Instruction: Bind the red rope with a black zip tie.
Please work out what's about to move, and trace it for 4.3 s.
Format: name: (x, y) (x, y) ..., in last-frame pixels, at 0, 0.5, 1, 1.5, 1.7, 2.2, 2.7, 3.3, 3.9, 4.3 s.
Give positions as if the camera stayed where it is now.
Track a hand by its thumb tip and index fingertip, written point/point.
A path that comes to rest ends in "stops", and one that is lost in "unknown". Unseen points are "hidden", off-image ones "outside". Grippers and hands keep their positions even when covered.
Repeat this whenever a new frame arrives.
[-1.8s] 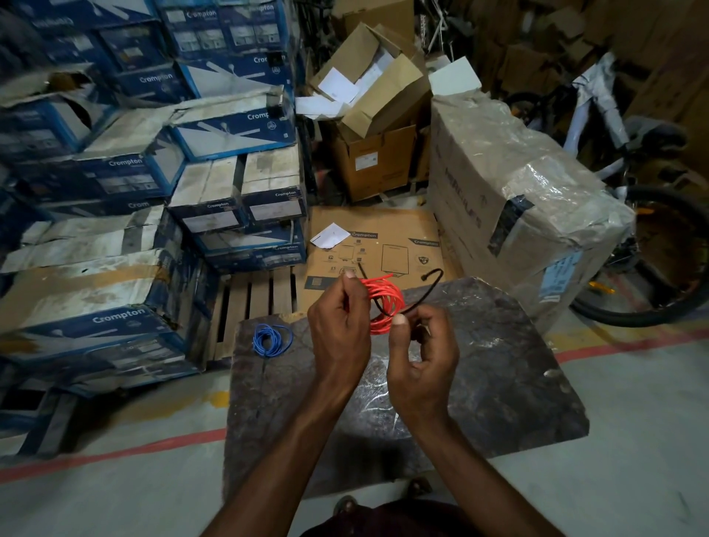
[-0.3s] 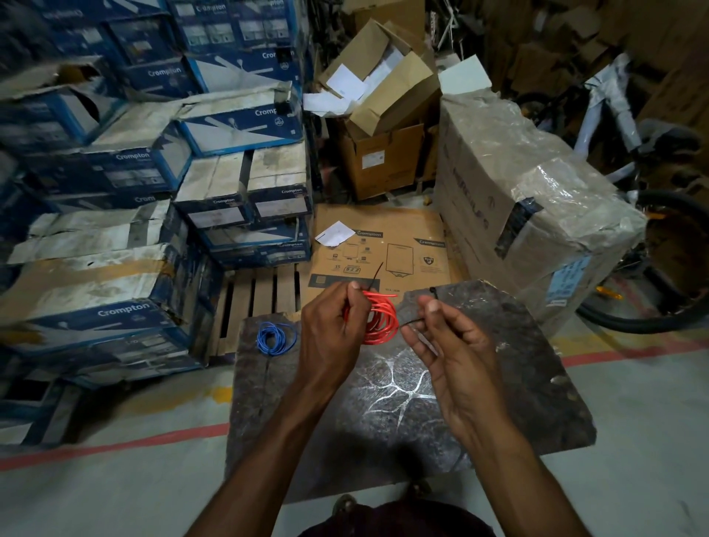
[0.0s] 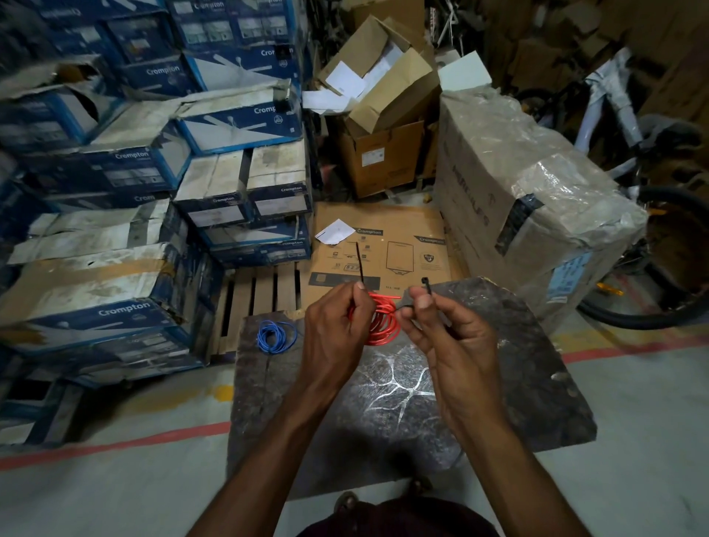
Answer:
coiled red rope: (379, 319) (386, 336) (387, 351) (388, 358) (386, 361) (380, 367) (380, 356) (382, 329) (376, 322) (372, 320)
black zip tie: (397, 318) (397, 322) (399, 317) (399, 318) (398, 320) (393, 324) (394, 314) (394, 295) (389, 287) (387, 287)
left hand: (360, 285)/(362, 313) (376, 296)/(372, 320) (390, 306)/(377, 331) (393, 313)/(377, 339) (394, 314)/(377, 339) (387, 323)/(371, 347) (382, 310)/(367, 338) (371, 290)/(377, 321) (367, 277)/(391, 291) (375, 281)/(386, 296)
right hand: (423, 301)/(413, 295) (410, 274)/(406, 271) (398, 281)/(393, 275) (400, 288)/(391, 286) (397, 290)/(388, 288) (386, 295)/(381, 291) (399, 284)/(388, 281) (412, 259)/(405, 257) (405, 255)/(399, 252) (399, 260)/(395, 254)

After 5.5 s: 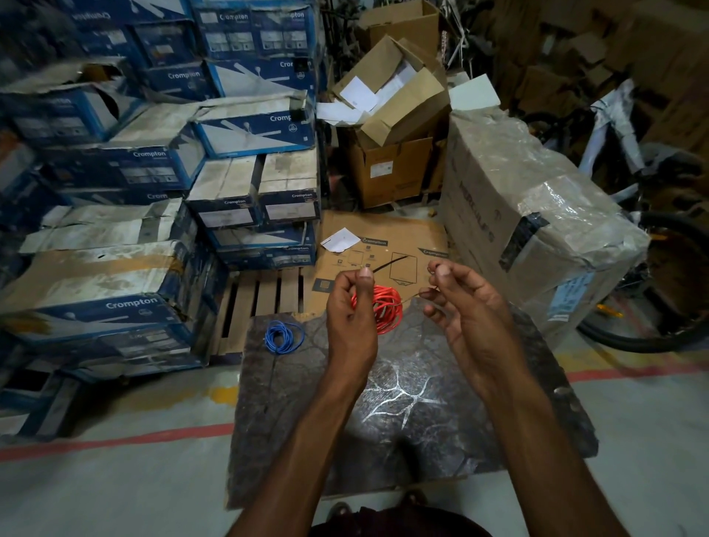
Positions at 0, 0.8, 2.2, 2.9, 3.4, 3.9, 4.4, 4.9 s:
coiled red rope: (381, 308) (399, 318) (406, 322) (411, 321) (409, 330) (415, 337) (414, 348) (409, 353)
black zip tie: (397, 283) (415, 283) (417, 280) (420, 279) (427, 291) (417, 293) (418, 297) (424, 287)
left hand: (364, 266)/(373, 283) (385, 274)/(391, 295) (393, 274)/(400, 300) (397, 275)/(406, 292) (400, 280)/(400, 307) (405, 274)/(408, 310) (402, 283)/(424, 307) (418, 293)/(409, 327)
right hand: (437, 271)/(430, 266) (429, 267)/(428, 259) (437, 268)/(432, 261) (429, 273)/(429, 264) (430, 274)/(433, 276) (425, 250)/(425, 258) (430, 250)/(431, 257) (433, 254)/(442, 261)

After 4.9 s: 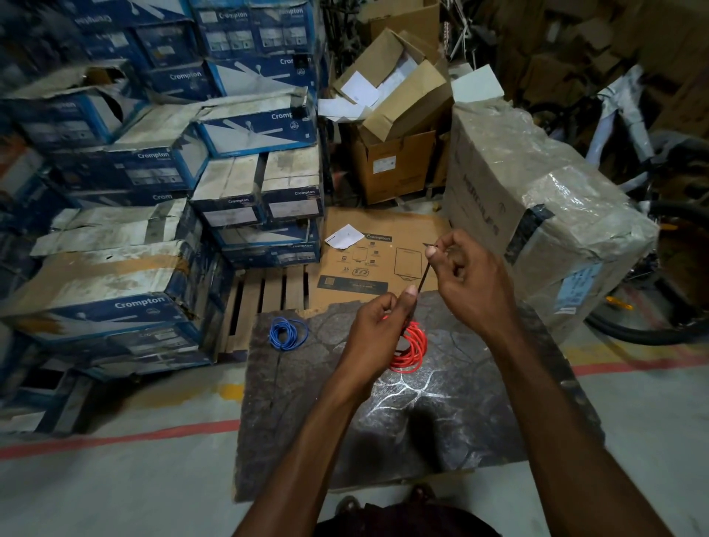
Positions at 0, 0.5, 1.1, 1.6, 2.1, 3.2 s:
coiled red rope: (408, 347) (413, 345) (430, 346) (433, 349) (418, 338) (358, 344)
black zip tie: (422, 281) (432, 285) (434, 293) (430, 310) (428, 301) (373, 316)
left hand: (416, 286)/(408, 320) (411, 304)/(421, 319) (420, 303)/(422, 319) (423, 315)/(420, 328) (413, 310)/(416, 318) (346, 338)/(349, 337)
right hand: (432, 247)/(440, 254) (450, 248)/(453, 256) (454, 257)/(454, 264) (454, 249)/(450, 253) (449, 264)/(446, 270) (373, 339)/(365, 341)

